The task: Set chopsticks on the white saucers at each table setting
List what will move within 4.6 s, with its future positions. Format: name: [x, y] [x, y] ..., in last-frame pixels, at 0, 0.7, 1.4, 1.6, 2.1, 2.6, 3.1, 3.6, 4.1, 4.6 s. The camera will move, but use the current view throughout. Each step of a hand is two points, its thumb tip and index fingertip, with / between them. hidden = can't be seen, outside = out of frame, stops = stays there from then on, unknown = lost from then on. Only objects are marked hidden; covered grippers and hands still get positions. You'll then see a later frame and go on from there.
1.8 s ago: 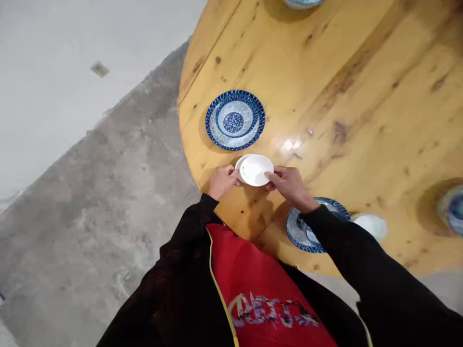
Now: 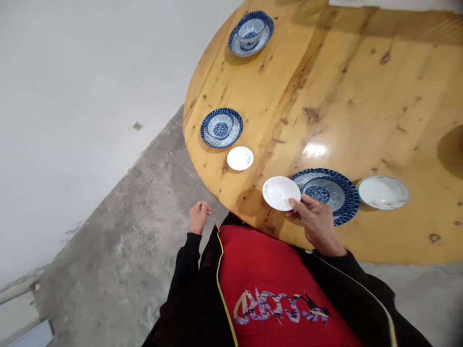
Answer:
small white saucer: [281, 193] [246, 196] [207, 164] [211, 131] [212, 88] [223, 66] [227, 60] [226, 65] [226, 63] [230, 53]
left hand: [207, 203]/[209, 206] [196, 196]/[198, 198] [170, 164]/[174, 167] [176, 133]/[181, 137] [206, 95]/[203, 99] [218, 73]/[218, 76] [222, 67]/[220, 71] [221, 70]/[220, 75] [222, 67]/[221, 72] [216, 61]/[216, 66]
right hand: [287, 199]/[287, 201] [251, 201]/[254, 206] [209, 170]/[214, 175] [214, 137]/[218, 143] [219, 93]/[217, 99] [232, 75]/[228, 75] [232, 72]/[228, 70] [230, 76]/[226, 74] [231, 73]/[228, 72] [272, 76]/[271, 83]

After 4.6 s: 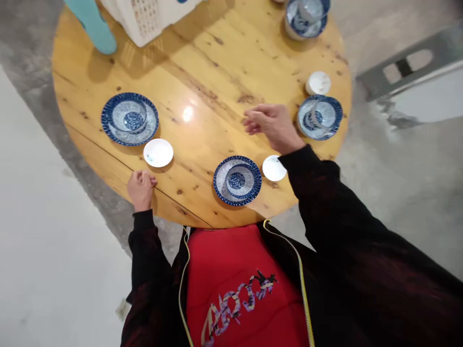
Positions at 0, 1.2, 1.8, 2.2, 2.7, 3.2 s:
left hand: [146, 171]/[148, 173] [211, 220]/[208, 217] [224, 215]/[218, 213] [277, 212]/[263, 208] [304, 208]/[300, 207] [325, 199]/[323, 201]
right hand: [246, 115]/[245, 119] [267, 185]/[269, 158] [279, 183]/[288, 159] [306, 210]/[297, 201] [319, 222]/[307, 216] [330, 218]/[318, 212]

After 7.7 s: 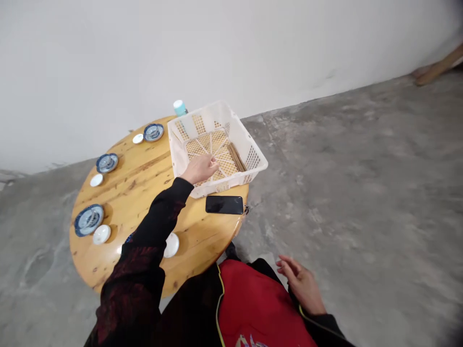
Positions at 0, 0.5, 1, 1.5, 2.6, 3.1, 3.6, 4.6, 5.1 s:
bundle of wooden chopsticks: [237, 157] [237, 157] [237, 157] [237, 159] hidden hidden [218, 136] [240, 195] [201, 227]
left hand: [217, 165]/[215, 166] [233, 158]/[234, 163] [244, 166]/[237, 168] [243, 167]/[234, 166] unknown
right hand: [283, 261]/[280, 257] [290, 222]/[287, 225] [302, 190]/[299, 194] [295, 189]/[293, 194] [291, 185]/[289, 190] [294, 189]/[292, 194] [300, 160]/[297, 163] [232, 200]/[245, 204] [182, 230]/[197, 236]

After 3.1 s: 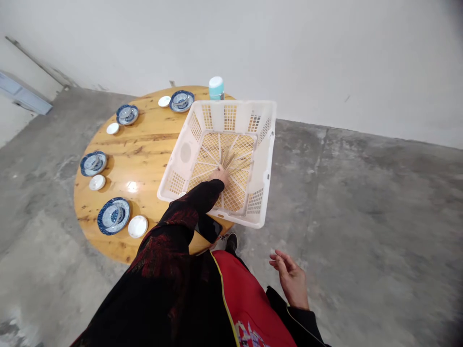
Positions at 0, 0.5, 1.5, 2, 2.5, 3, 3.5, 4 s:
bundle of wooden chopsticks: hidden [230, 154] [183, 265] [156, 241] [165, 227] [133, 233] stops
right hand: [276, 255]/[274, 253] [301, 244]/[299, 238] [170, 265]/[186, 270] [135, 236]/[149, 246] [149, 227]/[157, 237] [128, 222]/[142, 226] [140, 228]/[150, 230] [132, 230]/[147, 236]

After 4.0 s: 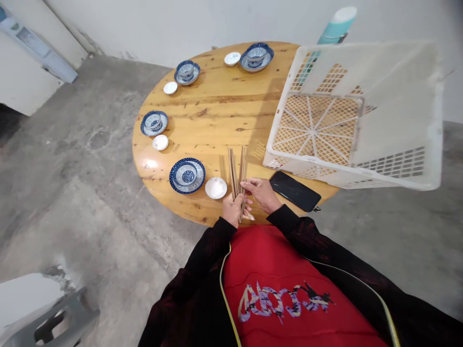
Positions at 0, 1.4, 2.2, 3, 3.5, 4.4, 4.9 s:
bundle of wooden chopsticks: [234, 184] [217, 196] [201, 202] [206, 212] [207, 200] [214, 128] [218, 123]
pair of wooden chopsticks: [243, 181] [270, 162] [259, 190] [249, 200] [235, 197] [256, 204] [257, 201]
left hand: [246, 191]/[245, 196] [229, 201]/[228, 207] [215, 207]/[216, 212] [221, 219]/[220, 224] [218, 211]/[219, 217] [214, 137]/[214, 134] [217, 131]/[215, 128]
right hand: [238, 181]/[248, 191] [252, 176]/[254, 181] [254, 196]/[256, 201] [243, 213]/[255, 216] [227, 206]/[237, 209] [247, 211]/[254, 222] [248, 207]/[253, 219]

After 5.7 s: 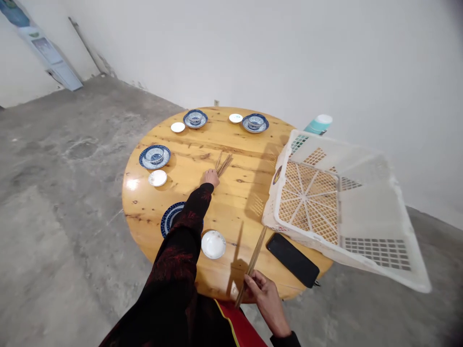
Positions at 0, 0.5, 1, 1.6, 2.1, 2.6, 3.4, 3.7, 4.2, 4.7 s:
pair of wooden chopsticks: [252, 265] [256, 265] [246, 240] [229, 253] [222, 236] [217, 237] [216, 239] stops
left hand: [217, 178]/[215, 173] [217, 176]/[214, 172] [230, 241]/[230, 242] [218, 287]/[218, 294] [208, 263]/[209, 267] [204, 263]/[204, 269] [204, 266]/[204, 272] [194, 264]/[195, 271] [170, 266]/[170, 272] [149, 294]/[150, 299]
right hand: [243, 274]/[251, 286] [249, 268]/[256, 283] [239, 247]/[242, 257] [229, 249]/[232, 254] [221, 228]/[226, 233] [214, 230]/[224, 234] [213, 234]/[222, 237] [226, 234]/[230, 240] [226, 295]/[226, 299] [182, 321]/[184, 321]

